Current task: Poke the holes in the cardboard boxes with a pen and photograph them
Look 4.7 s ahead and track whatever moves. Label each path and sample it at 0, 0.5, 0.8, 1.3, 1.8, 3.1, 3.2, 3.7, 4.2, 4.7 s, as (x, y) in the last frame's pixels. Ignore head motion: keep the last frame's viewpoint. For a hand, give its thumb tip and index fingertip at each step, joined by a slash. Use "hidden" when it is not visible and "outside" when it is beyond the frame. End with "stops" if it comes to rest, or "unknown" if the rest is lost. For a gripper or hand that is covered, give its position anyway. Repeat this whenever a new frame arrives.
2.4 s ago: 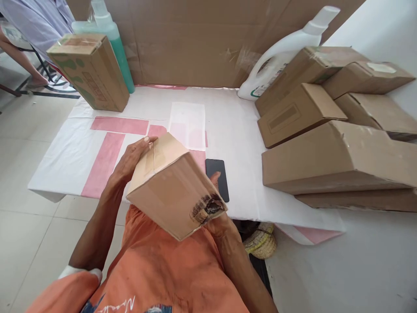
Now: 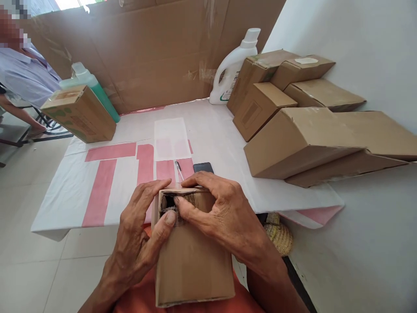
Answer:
plain cardboard box with a blackened corner hole: (193, 248) (182, 238) (168, 231) (157, 228) (154, 225) (165, 241) (166, 243) (165, 239) (164, 236) (164, 230)
black and clear pen: (180, 170) (180, 170) (180, 170) (180, 170) (180, 170) (189, 229) (182, 232) (181, 228) (171, 215) (188, 159)
left hand: (171, 208)/(173, 183) (163, 193)/(168, 185) (146, 194)/(151, 187) (133, 192)/(140, 185) (129, 191)/(138, 185) (163, 237)/(155, 185) (163, 232)/(155, 185) (161, 230)/(155, 186) (158, 229)/(154, 186) (147, 215)/(151, 188)
right hand: (175, 196)/(177, 194) (169, 194)/(170, 191) (222, 169)/(219, 169) (222, 170)/(223, 173) (200, 164)/(199, 165) (156, 225)/(141, 224) (150, 227)/(136, 227) (152, 223)/(144, 230) (163, 211)/(154, 212) (179, 167)/(186, 174)

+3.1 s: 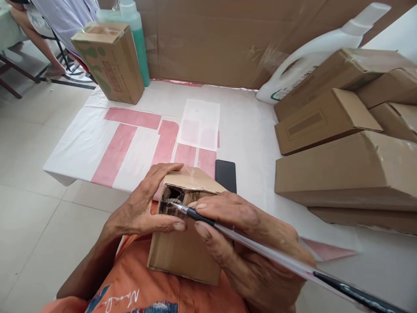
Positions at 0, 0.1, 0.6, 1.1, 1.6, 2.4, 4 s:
plain cardboard box with a blackened corner hole: (187, 230) (187, 233) (186, 228) (188, 225) (186, 218) (186, 214) (174, 207)
black and clear pen: (287, 259) (268, 256) (274, 255) hidden (231, 151) (201, 156) (201, 156)
black smartphone: (226, 177) (226, 177) (226, 177) (226, 177) (225, 176) (224, 175) (252, 236)
left hand: (187, 227)/(184, 168) (187, 221)/(184, 168) (186, 219)/(184, 168) (184, 218)/(182, 168) (174, 198)/(177, 168) (170, 187)/(174, 163) (157, 176)/(169, 165)
right hand: (194, 218)/(190, 217) (187, 218)/(183, 219) (187, 212)/(183, 220) (202, 203)/(200, 204) (209, 155)/(212, 165) (212, 177)/(226, 173) (244, 244)/(233, 205)

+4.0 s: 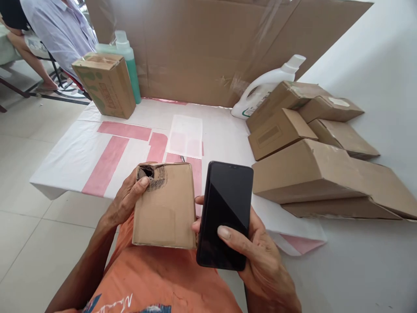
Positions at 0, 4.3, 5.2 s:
plain cardboard box with a blackened corner hole: (165, 205) (156, 208) (179, 200)
black smartphone: (225, 216) (187, 219) (220, 176)
left hand: (150, 176)/(160, 169) (155, 185)/(165, 167) (157, 176)/(166, 167)
right hand: (221, 224)/(213, 198) (230, 193)/(178, 190) (220, 167)/(221, 176)

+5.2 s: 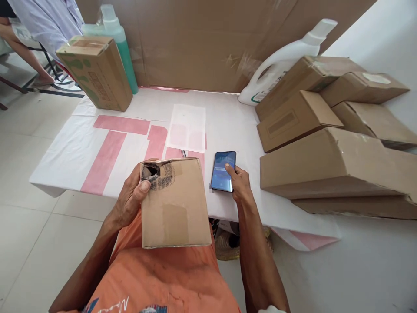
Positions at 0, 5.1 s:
plain cardboard box with a blackened corner hole: (175, 203) outside
left hand: (149, 179)/(162, 166) (302, 226)/(308, 215)
right hand: (223, 161)/(225, 171) (284, 242)/(308, 245)

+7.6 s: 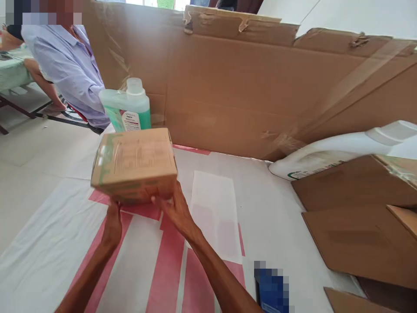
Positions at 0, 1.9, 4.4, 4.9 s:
cardboard box with green print: (136, 165) (270, 246) (289, 301) (289, 301)
left hand: (109, 198)/(122, 182) (179, 201)/(191, 194) outside unknown
right hand: (153, 196)/(168, 170) (264, 293)/(253, 234) outside unknown

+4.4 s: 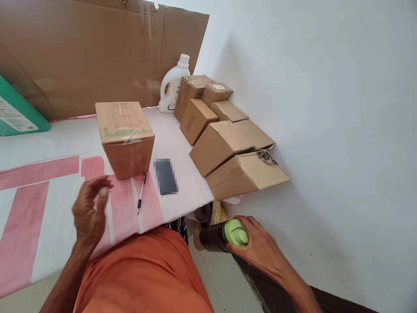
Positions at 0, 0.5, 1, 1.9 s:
dark drinking bottle with green lid: (223, 236) (218, 263) (146, 307) outside
left hand: (110, 187)/(112, 178) (209, 288)/(204, 223) (159, 311)/(148, 245) outside
right hand: (233, 239)/(231, 220) (208, 289)/(206, 234) unknown

